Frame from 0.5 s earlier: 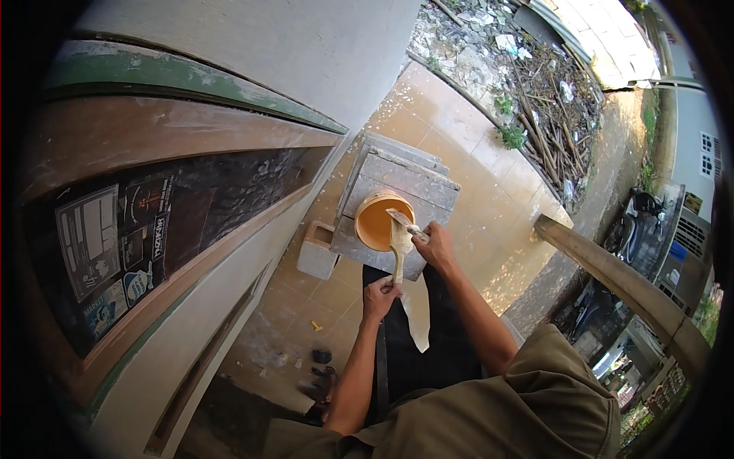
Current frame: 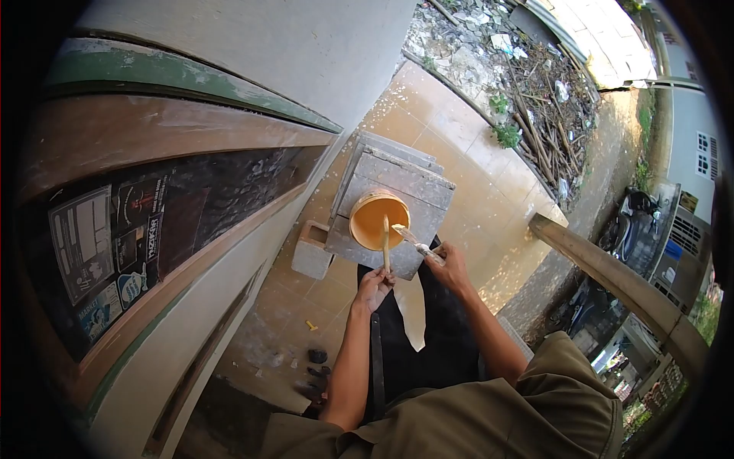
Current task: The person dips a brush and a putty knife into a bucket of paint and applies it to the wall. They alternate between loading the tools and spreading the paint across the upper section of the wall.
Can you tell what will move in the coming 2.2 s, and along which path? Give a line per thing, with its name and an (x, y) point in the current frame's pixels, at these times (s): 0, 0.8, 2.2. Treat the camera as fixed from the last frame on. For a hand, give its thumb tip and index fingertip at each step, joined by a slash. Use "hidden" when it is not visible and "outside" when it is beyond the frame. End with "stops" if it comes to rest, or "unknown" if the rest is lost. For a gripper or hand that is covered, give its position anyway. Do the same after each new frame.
metal putty knife: (416, 243) (394, 252) (398, 252)
left hand: (385, 270)/(392, 267) (368, 256)/(379, 259) (382, 264)/(381, 269)
right hand: (427, 258)/(436, 255) (401, 264)/(412, 257) (403, 264)/(416, 258)

